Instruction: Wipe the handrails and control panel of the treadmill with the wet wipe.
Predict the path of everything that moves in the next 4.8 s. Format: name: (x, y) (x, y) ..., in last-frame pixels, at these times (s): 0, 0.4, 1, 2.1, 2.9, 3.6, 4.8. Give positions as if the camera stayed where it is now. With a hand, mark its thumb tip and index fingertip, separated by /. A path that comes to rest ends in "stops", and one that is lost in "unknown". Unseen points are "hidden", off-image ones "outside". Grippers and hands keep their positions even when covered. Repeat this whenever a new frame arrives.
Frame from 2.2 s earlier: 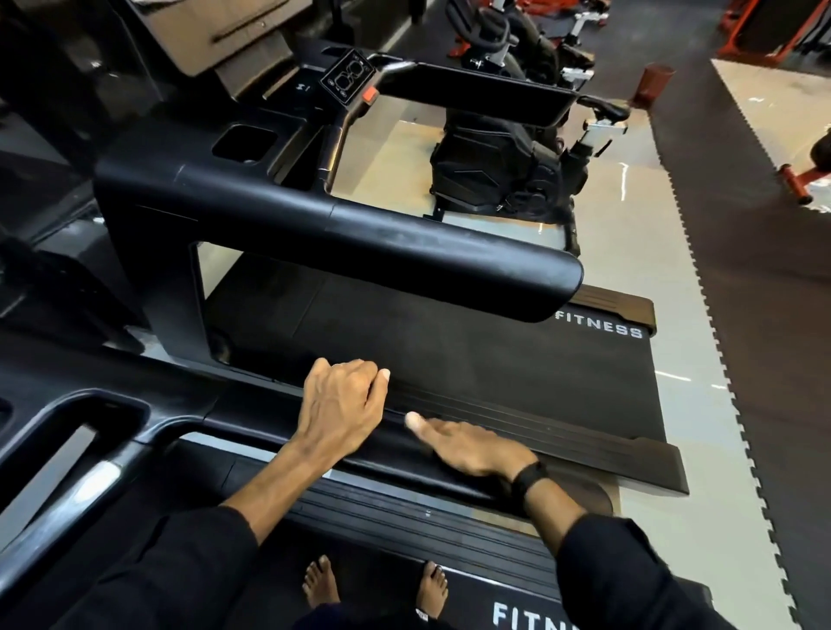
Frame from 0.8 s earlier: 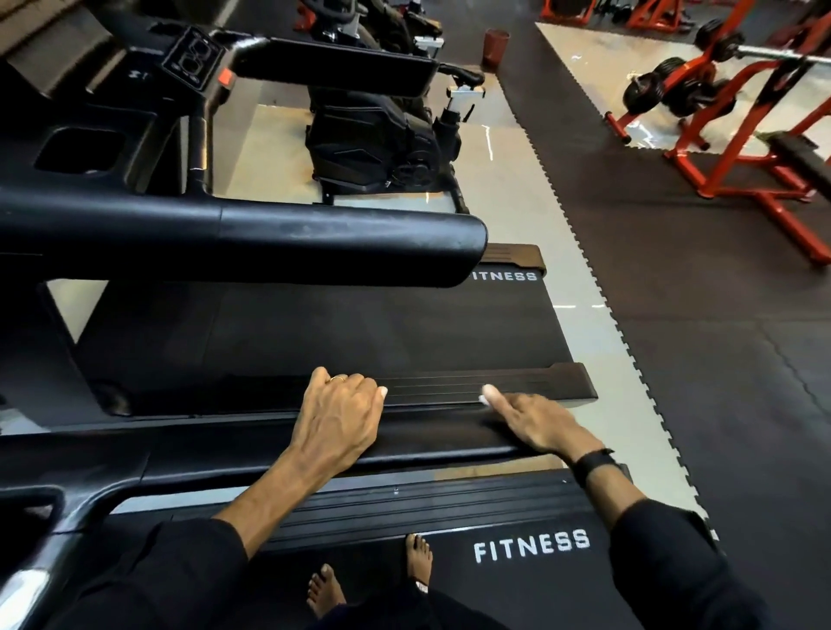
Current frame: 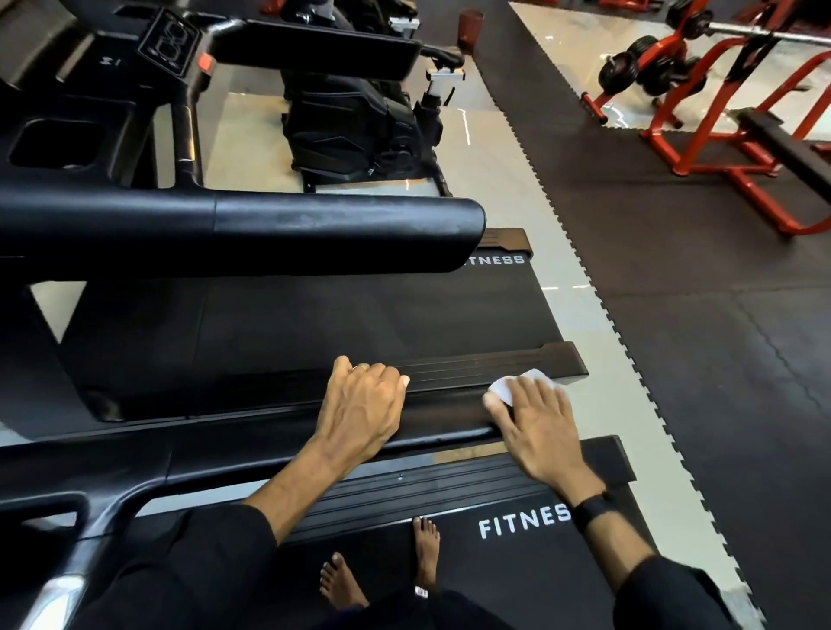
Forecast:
white wet wipe: (517, 384) (513, 381) (535, 376) (433, 428) (471, 427) (521, 448) (371, 451)
left hand: (399, 372)/(386, 398) (402, 373)/(390, 401) (394, 362)/(381, 387) (370, 471)/(383, 507) (475, 479)/(485, 481) (507, 553)/(521, 536) (490, 550)/(487, 521)
right hand: (486, 400)/(497, 395) (503, 383)/(503, 392) (568, 356)/(517, 388) (452, 489)/(418, 422) (535, 462)/(485, 441) (566, 448)/(520, 440) (465, 478)/(407, 458)

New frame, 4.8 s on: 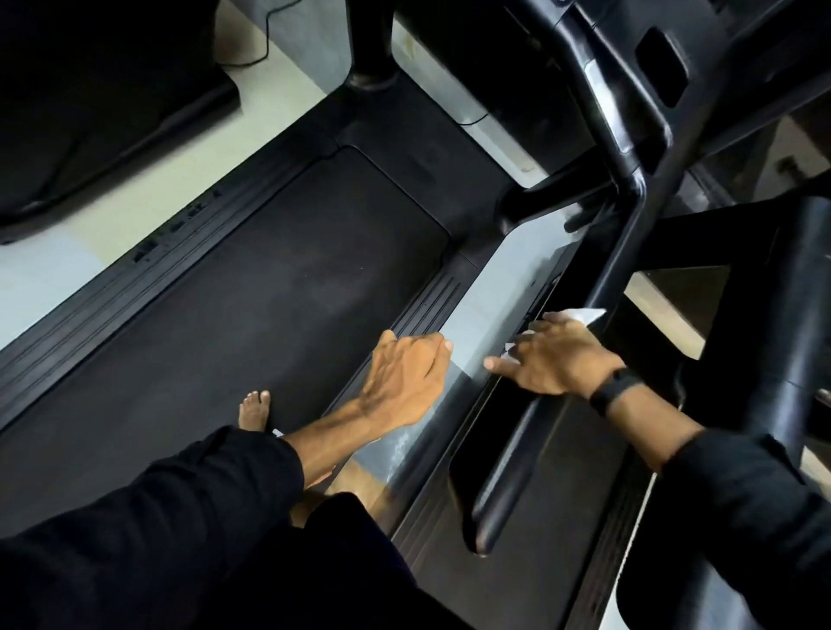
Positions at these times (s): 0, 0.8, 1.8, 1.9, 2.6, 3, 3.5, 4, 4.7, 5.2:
white wet wipe: (571, 321) (569, 292) (596, 231) (613, 210) (627, 270) (415, 332) (28, 203) outside outside outside
left hand: (444, 334)/(437, 365) (504, 211)/(499, 248) (512, 159)/(508, 199) (520, 159)/(514, 203) (518, 213)/(504, 251) (345, 207)/(347, 246) outside outside outside outside
right hand: (481, 377)/(511, 359) (524, 327)/(543, 299) (541, 272)/(562, 254) (552, 247)/(580, 232) (552, 310)/(555, 294) (412, 277)/(388, 280) (68, 136)/(70, 163) outside outside outside

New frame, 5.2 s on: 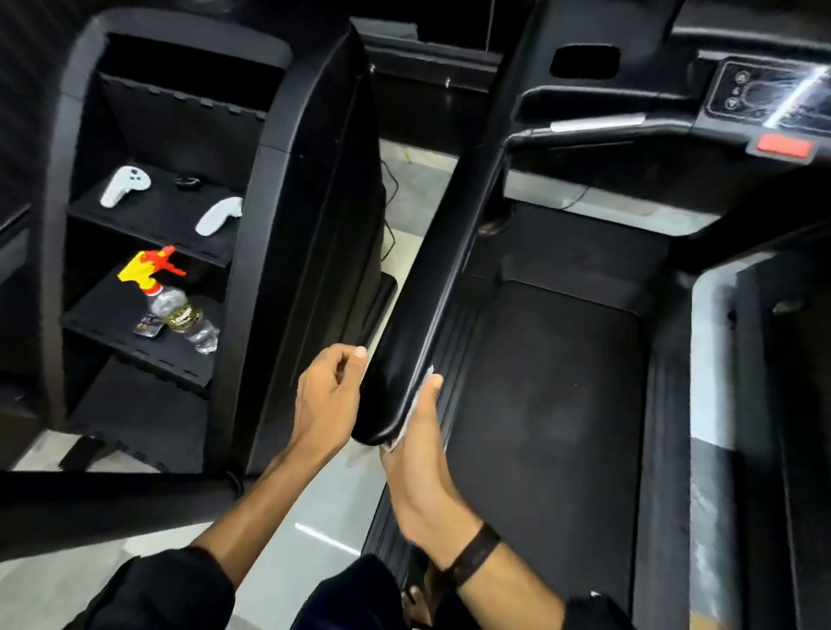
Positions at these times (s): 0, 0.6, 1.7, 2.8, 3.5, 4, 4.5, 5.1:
white wet wipe: (413, 405) (434, 344) (494, 225) (505, 188) (509, 172) (527, 122) (528, 122) (504, 141)
left hand: (364, 351)/(372, 362) (401, 358)/(385, 343) (419, 299)/(448, 200) (439, 257)/(478, 164) (441, 253)/(476, 164) (444, 239)/(475, 159) (443, 242)/(475, 161) (443, 250)/(472, 165)
right hand: (433, 371)/(397, 367) (452, 322)/(429, 322) (505, 196)/(484, 209) (512, 155)/(484, 176) (529, 152)/(485, 173) (531, 145)/(498, 152) (509, 127)/(502, 139) (466, 161)/(482, 140)

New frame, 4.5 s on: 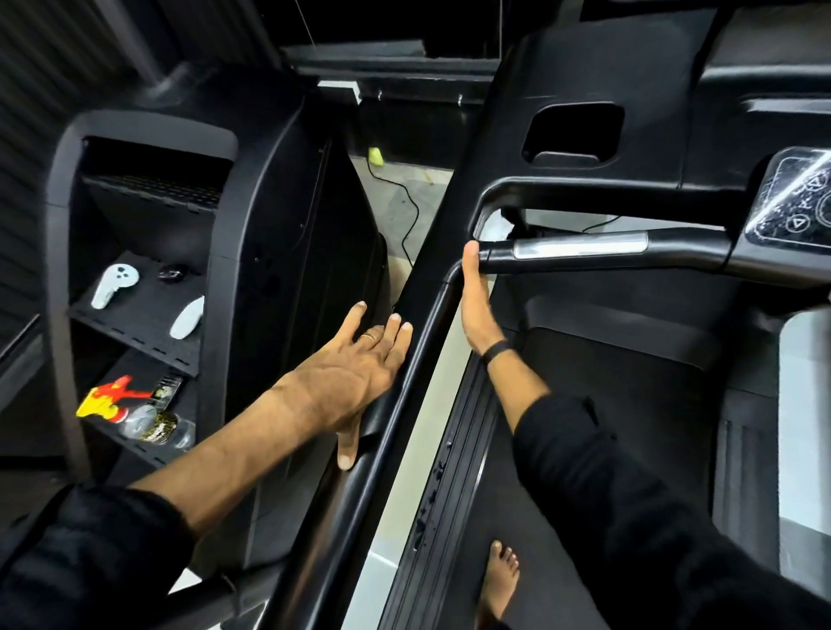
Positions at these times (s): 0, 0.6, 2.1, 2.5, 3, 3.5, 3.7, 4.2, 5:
white wet wipe: (495, 229) (440, 293) outside outside outside outside outside (761, 209) outside
left hand: (362, 435)/(405, 317) (362, 446)/(403, 320) (664, 439)/(645, 321) (771, 242)/(744, 169) (789, 230)/(771, 155) (741, 222)/(725, 154) (715, 230)/(719, 157) (704, 266)/(726, 195) (745, 184)/(743, 128)
right hand: (465, 245)/(468, 245) (382, 335)/(414, 286) outside (737, 249)/(804, 181) outside outside (728, 251)/outside (780, 265)/(781, 186) outside

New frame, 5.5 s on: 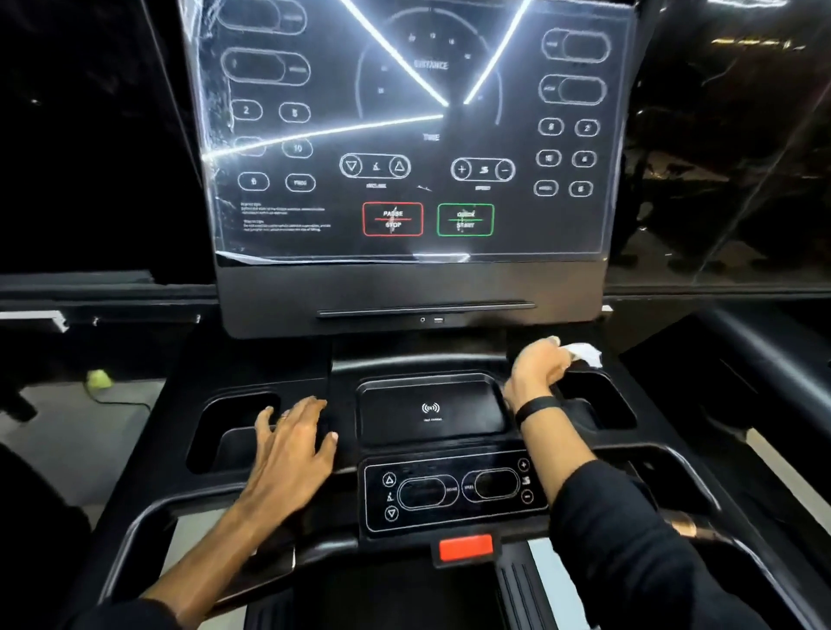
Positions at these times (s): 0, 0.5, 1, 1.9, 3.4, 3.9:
white wet wipe: (582, 353) (453, 353) (344, 358) (407, 406) hidden hidden
left hand: (329, 430)/(319, 398) (280, 425)/(280, 387) (244, 439)/(244, 405) (335, 441)/(337, 408) unknown
right hand: (531, 346)/(537, 352) (371, 345)/(423, 346) (265, 403)/(327, 352) (418, 415)/(421, 422) unknown

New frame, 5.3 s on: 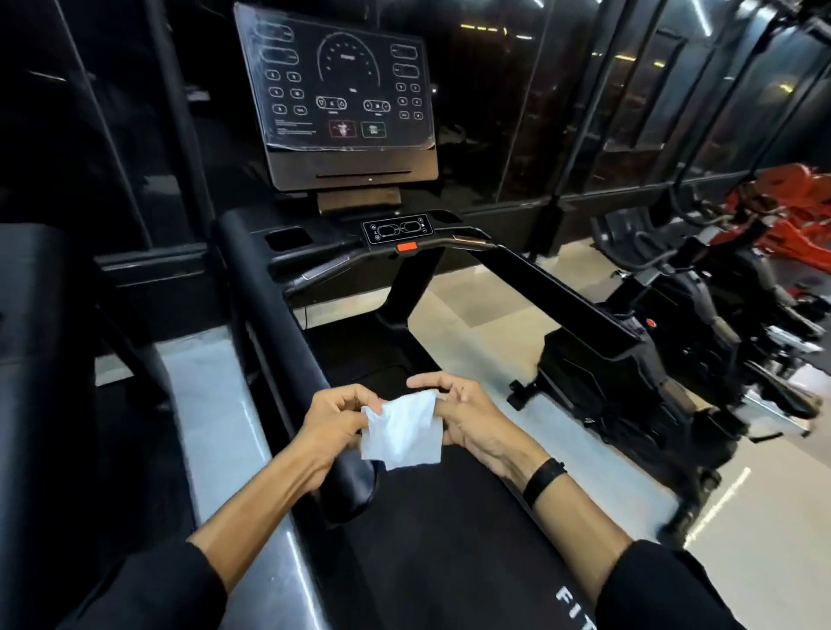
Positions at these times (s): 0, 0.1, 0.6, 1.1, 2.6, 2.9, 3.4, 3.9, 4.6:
white wet wipe: (404, 430) (414, 424) (337, 418) (278, 459) hidden (346, 488) (335, 514) hidden hidden
left hand: (364, 429)/(378, 417) (372, 430)/(389, 418) (302, 442)/(315, 423) (255, 495)/(257, 467) (332, 553)/(311, 550) (320, 540)/(302, 533) (305, 543)/(291, 538) (303, 543)/(291, 536) (286, 502)/(280, 490)
right hand: (418, 404)/(409, 389) (427, 395)/(412, 390) (344, 366)/(321, 410) (273, 461)/(257, 467) (330, 510)/(324, 493) (380, 478)/(332, 500) (354, 526)/(330, 521) (317, 484)/(308, 479) (305, 445)/(302, 433)

